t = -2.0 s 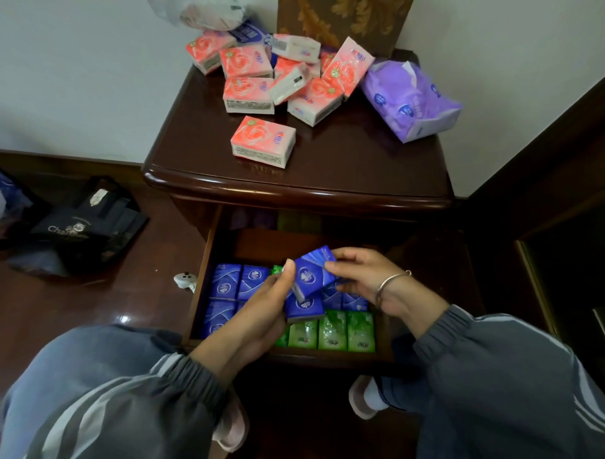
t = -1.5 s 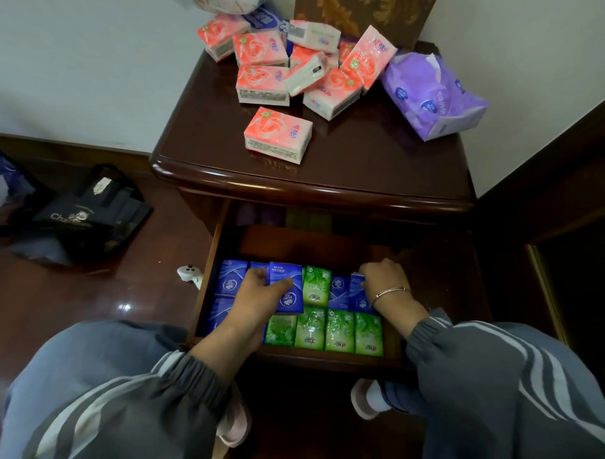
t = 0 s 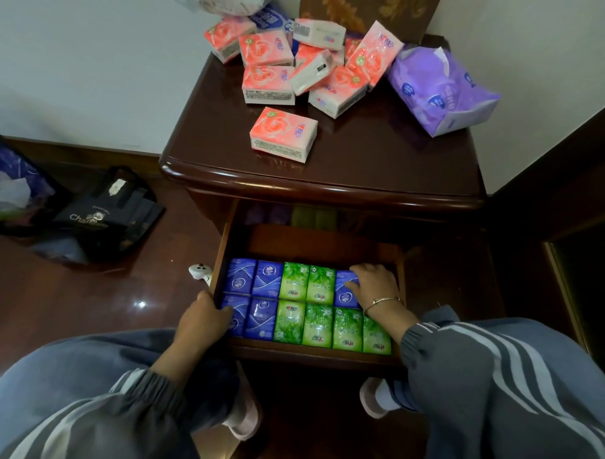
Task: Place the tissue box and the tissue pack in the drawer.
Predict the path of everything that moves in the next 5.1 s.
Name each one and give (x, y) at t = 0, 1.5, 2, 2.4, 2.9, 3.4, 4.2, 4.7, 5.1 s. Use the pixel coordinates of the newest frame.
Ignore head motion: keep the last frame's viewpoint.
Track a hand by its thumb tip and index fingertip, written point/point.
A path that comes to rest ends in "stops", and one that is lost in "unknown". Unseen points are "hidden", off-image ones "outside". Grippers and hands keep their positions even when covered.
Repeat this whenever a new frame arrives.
brown and gold tissue box: (369, 17) (369, 17) (369, 17) outside outside outside (272, 291) (288, 268) (272, 261)
soft purple tissue pack: (441, 90) (441, 90) (441, 90) (441, 90) (445, 84) (448, 85) (454, 306) (445, 282) (407, 285)
left hand: (229, 306)/(214, 301) (165, 183)/(156, 156) (312, 20)/outside outside outside outside (282, 354)/(293, 294) (303, 297)/(309, 251) (290, 289)/(292, 245)
right hand: (346, 280)/(351, 264) (457, 129)/(500, 98) (415, 126)/(448, 105) (426, 123)/(451, 104) (428, 123)/(448, 108) (444, 127)/(452, 121) (493, 325)/(491, 333) (463, 300)/(461, 301) (421, 294)/(416, 290)

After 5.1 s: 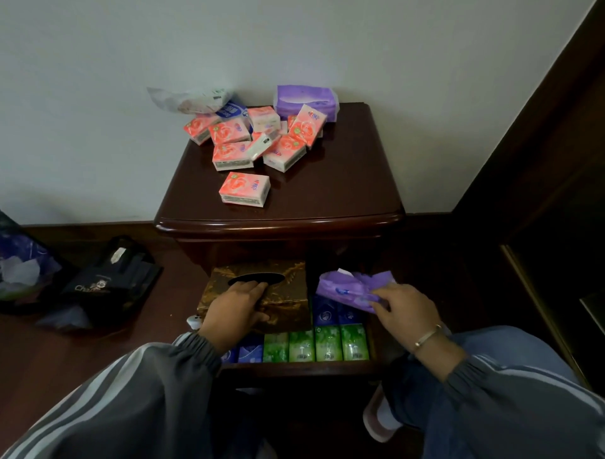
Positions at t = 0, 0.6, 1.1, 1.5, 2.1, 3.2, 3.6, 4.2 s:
soft purple tissue pack: (355, 289) (333, 281) (330, 274) (325, 274) (322, 270) stops
left hand: (269, 312)/(267, 275) (263, 318)/(262, 280) (262, 321)/(262, 284) (262, 320)/(262, 283) (263, 320)/(263, 283) (216, 303)/(214, 301) (216, 329)/(224, 297) (219, 316)/(218, 281)
right hand: (373, 297)/(371, 295) (329, 307)/(336, 297) (337, 307)/(334, 304) (325, 298)/(315, 284) (317, 290)/(315, 290) (305, 287)/(315, 298) (310, 281)/(306, 287) (302, 289)/(301, 274)

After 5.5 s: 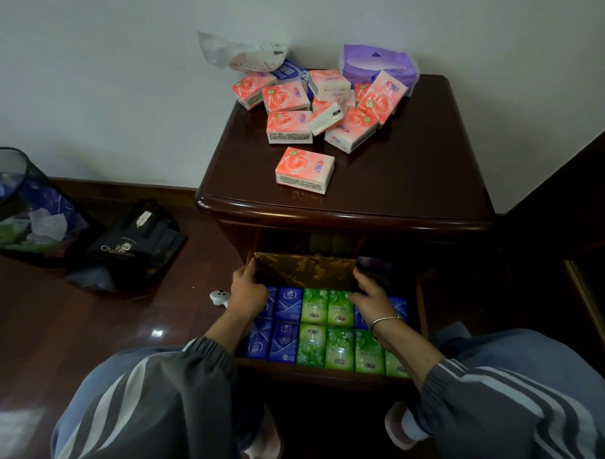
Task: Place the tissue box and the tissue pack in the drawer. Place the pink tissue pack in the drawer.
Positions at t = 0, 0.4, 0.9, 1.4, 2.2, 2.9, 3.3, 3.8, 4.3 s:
wooden drawer with light interior: hidden hidden hidden hidden (337, 270) (333, 312) (343, 312) stops
pink pocket tissue pack: (304, 170) (304, 170) (304, 170) (304, 170) (304, 170) (304, 170) (304, 170) (304, 170) (303, 157)
left hand: (256, 291)/(254, 256) (254, 289)/(252, 254) (253, 293)/(248, 262) (228, 279)/(210, 249) (152, 330)/(189, 298) (268, 347)/(235, 405) (263, 330)/(268, 354) (315, 197)/(298, 138) (330, 162)/(297, 157)
right hand: (348, 293)/(353, 266) (345, 299)/(349, 266) (350, 304)/(352, 275) (408, 287)/(404, 274) (527, 373)/(496, 342) (431, 408)/(446, 429) (454, 310)/(443, 286) (390, 181)/(408, 159) (395, 188)/(409, 162)

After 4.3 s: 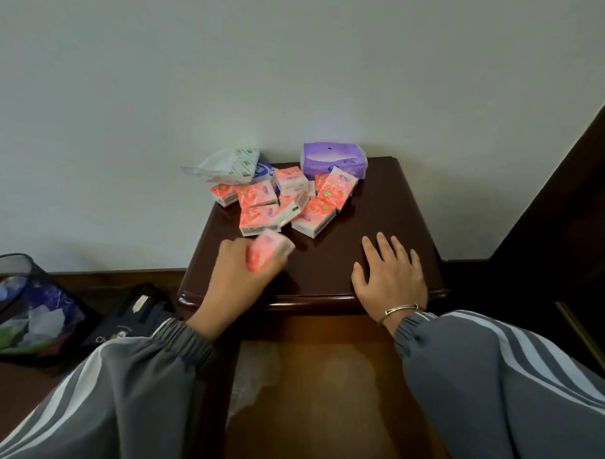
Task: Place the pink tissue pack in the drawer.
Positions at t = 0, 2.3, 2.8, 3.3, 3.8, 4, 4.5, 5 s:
pink pocket tissue pack: (268, 251) (236, 267) (235, 267) (235, 268) (233, 268) (229, 272) (282, 410) (283, 418)
pink pocket tissue pack: (288, 212) (251, 278) (251, 278) (251, 279) (250, 277) (244, 282) (298, 411) (297, 440)
pink pocket tissue pack: (337, 187) (340, 180) (320, 207) (319, 215) (322, 225) (324, 235) (382, 432) (380, 433)
pink pocket tissue pack: (314, 217) (314, 217) (314, 217) (314, 217) (309, 226) (313, 229) (401, 405) (385, 425)
left hand: (290, 255)/(264, 251) (251, 275)/(224, 262) (251, 277)/(223, 263) (251, 277)/(223, 263) (250, 276)/(221, 265) (245, 281)/(217, 267) (309, 422)/(272, 400) (302, 407)/(268, 381)
right hand: (356, 265)/(367, 239) (339, 179)/(352, 181) (326, 206)/(309, 197) (329, 222)/(313, 204) (325, 229)/(319, 207) (321, 246)/(336, 222) (366, 431)/(384, 401) (361, 429)/(362, 384)

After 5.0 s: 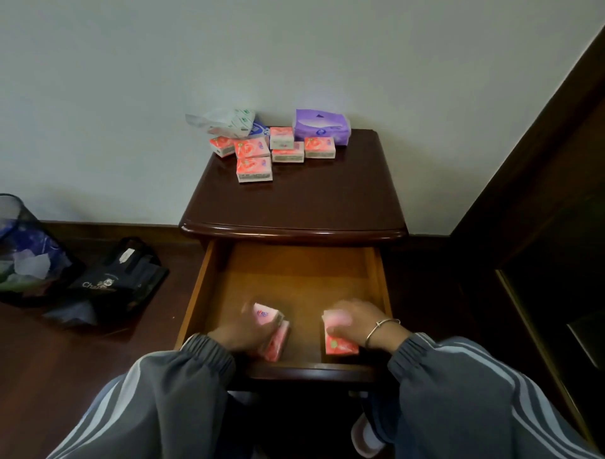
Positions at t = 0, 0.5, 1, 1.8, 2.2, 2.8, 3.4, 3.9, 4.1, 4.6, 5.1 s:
pink pocket tissue pack: (266, 319) (293, 336) (312, 334) (333, 340) stops
pink pocket tissue pack: (275, 342) (307, 347) (329, 348) hidden hidden hidden hidden hidden hidden hidden hidden
pink pocket tissue pack: (340, 332) (351, 338) (361, 336) (370, 343) stops
pink pocket tissue pack: (344, 325) (333, 338) (344, 339) hidden hidden hidden hidden hidden hidden hidden hidden
pink pocket tissue pack: (282, 137) (282, 137) (282, 137) (282, 137) (282, 137) (282, 137) (282, 137) (286, 146) (289, 158) (304, 195) (304, 199)
pink pocket tissue pack: (288, 154) (288, 154) (288, 154) (288, 154) (288, 154) (288, 154) (288, 154) (290, 164) (293, 178) (305, 217) (304, 220)
pink pocket tissue pack: (251, 148) (251, 148) (251, 148) (251, 148) (251, 148) (251, 148) (251, 147) (257, 158) (259, 171) (267, 201) (269, 211)
pink pocket tissue pack: (254, 169) (254, 169) (254, 169) (254, 169) (254, 169) (254, 169) (262, 172) (263, 184) (267, 199) hidden hidden
left hand: (281, 313)/(254, 299) (296, 320)/(282, 308) (315, 315)/(293, 310) (332, 320)/(323, 305) (364, 312)/(358, 337) (262, 226)/(273, 219) (276, 158)/(263, 140) (269, 164)/(265, 152) (274, 179)/(268, 166) (296, 221)/(264, 192) (286, 244)/(268, 184)
right hand: (326, 329)/(330, 303) (335, 333)/(336, 321) (348, 313)/(339, 295) (381, 287)/(376, 275) (380, 288)/(377, 274) (383, 232)/(387, 215) (295, 144)/(307, 122) (284, 165)/(281, 137) (290, 177)/(283, 150) (302, 218)/(297, 190) (301, 222)/(305, 189)

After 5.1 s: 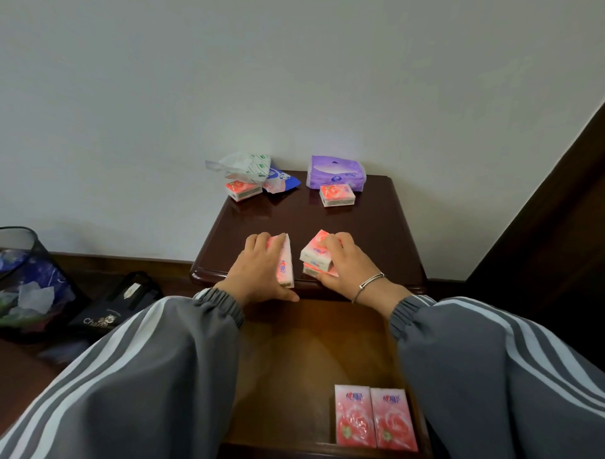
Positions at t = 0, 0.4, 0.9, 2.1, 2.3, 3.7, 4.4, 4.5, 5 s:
pink pocket tissue pack: (320, 250) (332, 263) (296, 388) (304, 375) (304, 395) (318, 417) (317, 409) stops
pink pocket tissue pack: (320, 271) (328, 285) (307, 414) (307, 414) (307, 414) hidden hidden hidden hidden
pink pocket tissue pack: (283, 260) (263, 277) (242, 344) (237, 338) (206, 330) (226, 335) (271, 382) stops
left hand: (300, 298)/(282, 232) (277, 301)/(255, 247) (269, 367)/(232, 312) (267, 354)/(226, 306) (239, 336)/(186, 304) (256, 349)/(213, 304) (281, 402)/(282, 362) (276, 387)/(280, 356) (276, 405)/(273, 343)
right hand: (317, 274)/(321, 239) (322, 286)/(333, 253) (301, 411)/(289, 374) (299, 356)/(290, 348) (290, 374)/(274, 386) (291, 391)/(285, 389) (381, 356)/(405, 314) (382, 357)/(404, 313) (382, 349)/(402, 313)

